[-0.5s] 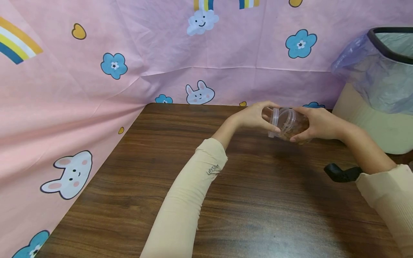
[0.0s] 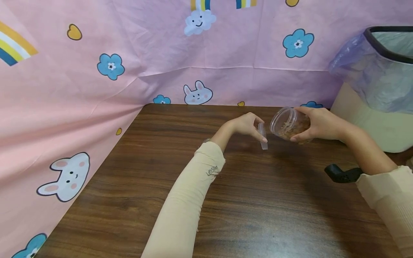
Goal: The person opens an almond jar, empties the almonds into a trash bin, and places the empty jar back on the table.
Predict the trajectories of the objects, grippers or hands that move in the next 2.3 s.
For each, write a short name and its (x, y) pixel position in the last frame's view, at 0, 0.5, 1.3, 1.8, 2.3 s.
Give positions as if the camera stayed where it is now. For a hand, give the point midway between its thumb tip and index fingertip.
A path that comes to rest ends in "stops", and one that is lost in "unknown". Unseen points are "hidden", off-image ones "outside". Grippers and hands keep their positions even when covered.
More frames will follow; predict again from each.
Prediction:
clear round jar lid: (263, 136) (257, 140) (256, 145) stops
left hand: (258, 131) (248, 137) (242, 145) (241, 145) unknown

